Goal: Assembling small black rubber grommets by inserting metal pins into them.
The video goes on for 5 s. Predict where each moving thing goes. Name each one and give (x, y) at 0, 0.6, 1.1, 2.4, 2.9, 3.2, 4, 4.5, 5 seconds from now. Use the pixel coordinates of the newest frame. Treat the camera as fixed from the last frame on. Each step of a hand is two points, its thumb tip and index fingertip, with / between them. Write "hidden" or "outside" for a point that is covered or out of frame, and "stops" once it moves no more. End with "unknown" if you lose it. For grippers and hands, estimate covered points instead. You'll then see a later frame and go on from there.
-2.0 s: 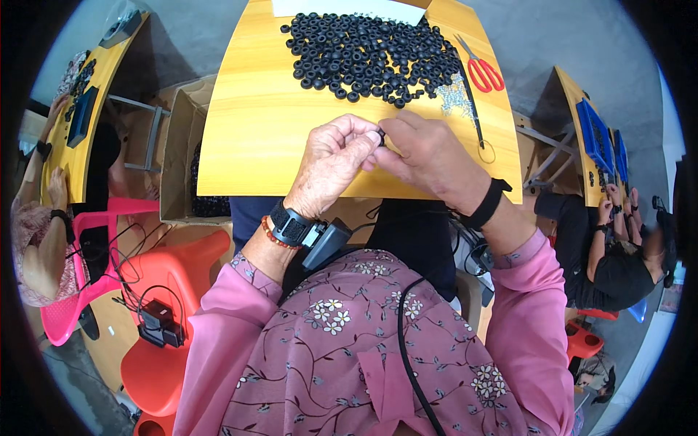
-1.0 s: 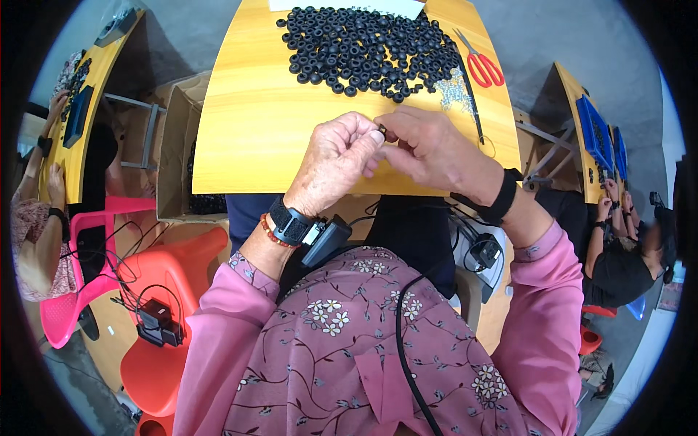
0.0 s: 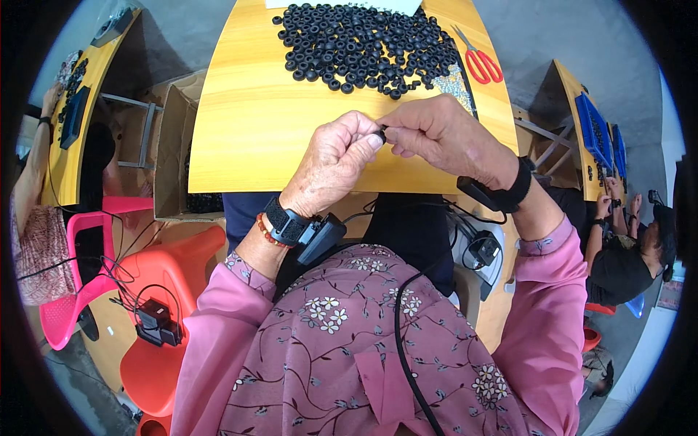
black rubber grommet: (381, 135) (379, 135) (376, 128) (367, 130) (368, 134) (368, 123) (355, 118) (164, 109) hidden
left hand: (379, 137)/(376, 141) (378, 139)/(375, 141) (373, 127)/(373, 139) (361, 122)/(369, 131) (362, 126)/(367, 134) (365, 124)/(371, 131) (348, 119)/(356, 123) (160, 109)/(177, 110) (147, 130)/(147, 130)
right hand: (392, 136)/(395, 138) (392, 143)/(393, 140) (388, 152)/(392, 135) (365, 151)/(378, 132) (364, 148)/(378, 134) (367, 139)/(385, 127) (393, 148)/(395, 136) (471, 164)/(470, 155) (469, 115)/(465, 110)

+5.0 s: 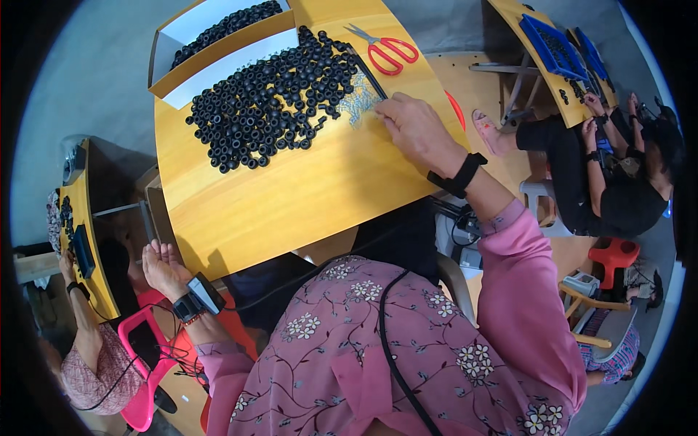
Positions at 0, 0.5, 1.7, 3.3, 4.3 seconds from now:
black rubber grommet: (305, 144) (305, 144) (304, 148) (297, 181) (295, 180)
tiny silver metal pin: hidden (394, 125) hidden (296, 178) hidden
left hand: (145, 245)/(145, 242) (239, 186)/(241, 178) (305, 154)/(302, 140) (301, 184)/(295, 177) (301, 184)/(299, 175)
right hand: (389, 119)/(385, 115) (401, 129)/(393, 122) (378, 160)/(382, 155) (306, 178)/(298, 177) (343, 123)/(346, 119)

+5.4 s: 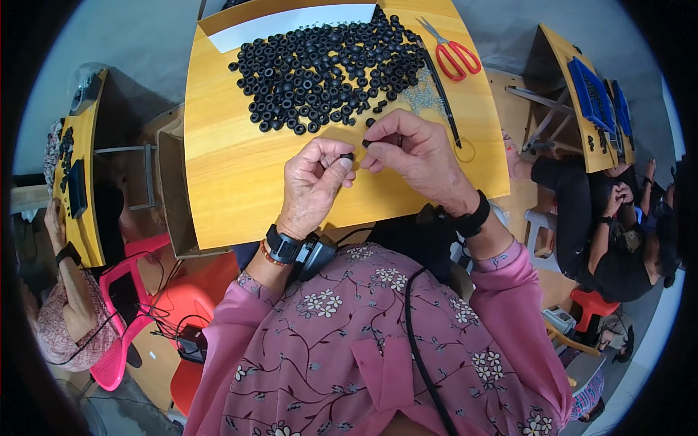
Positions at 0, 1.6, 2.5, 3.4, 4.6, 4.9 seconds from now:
small black cylindrical insert: (366, 144) (348, 159) hidden hidden hidden hidden
right hand: (375, 146)/(369, 140) (364, 157)/(348, 157) (355, 174)/(361, 158) (365, 173)/(368, 161) (356, 173)/(364, 155) (361, 168)/(370, 151)

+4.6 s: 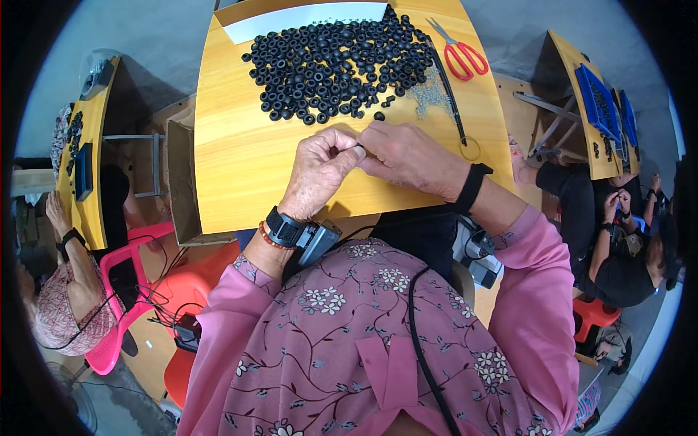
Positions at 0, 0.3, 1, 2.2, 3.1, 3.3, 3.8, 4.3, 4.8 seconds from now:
black rubber grommet: (378, 117) (378, 117) (378, 117) (378, 117) (378, 117) (378, 117) (382, 125) (358, 152) (350, 155)
tiny silver metal pin: hidden hidden hidden hidden hidden hidden hidden (379, 148) (356, 150)
left hand: (360, 151)/(359, 151) (358, 151)/(359, 155) (361, 155)/(359, 156) (159, 189)/(152, 183) (265, 125)/(266, 104) (360, 135)/(382, 114) (374, 125)/(384, 119) (353, 152)/(357, 144) (348, 157)/(350, 149)
right hand: (361, 164)/(370, 147) (366, 160)/(376, 144) (373, 165)/(372, 151) (446, 114)/(439, 108) (420, 154)/(414, 148) (411, 167)/(407, 162) (405, 167)/(408, 161) (386, 153)/(379, 144) (363, 153)/(358, 147)

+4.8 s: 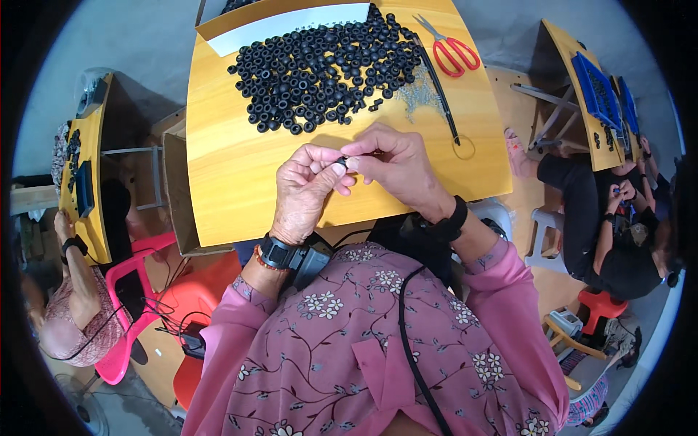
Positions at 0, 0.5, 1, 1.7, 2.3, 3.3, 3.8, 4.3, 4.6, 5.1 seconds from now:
small black cylindrical insert: (373, 108) (373, 108) (373, 108) (365, 130) (353, 151) (343, 155) hidden hidden hidden hidden
right hand: (352, 160)/(347, 154) (350, 158)/(344, 154) (362, 157)/(358, 151) (375, 135)/(376, 129) (362, 154)/(353, 145) (356, 153)/(345, 148) (355, 165)/(350, 160) (350, 157)/(346, 153) (348, 161)/(342, 158) (343, 179)/(335, 152)

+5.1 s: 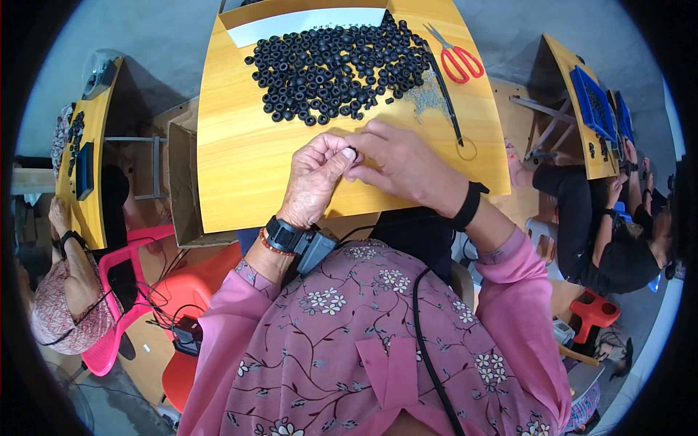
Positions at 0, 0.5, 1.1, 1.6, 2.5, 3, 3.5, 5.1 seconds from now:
right hand: (355, 170)/(349, 144) (357, 169)/(369, 151) (360, 167)/(367, 155) (369, 158)/(372, 154) (369, 156)/(373, 155) (369, 159)/(361, 150) (353, 164)/(363, 148) (354, 168)/(365, 156)

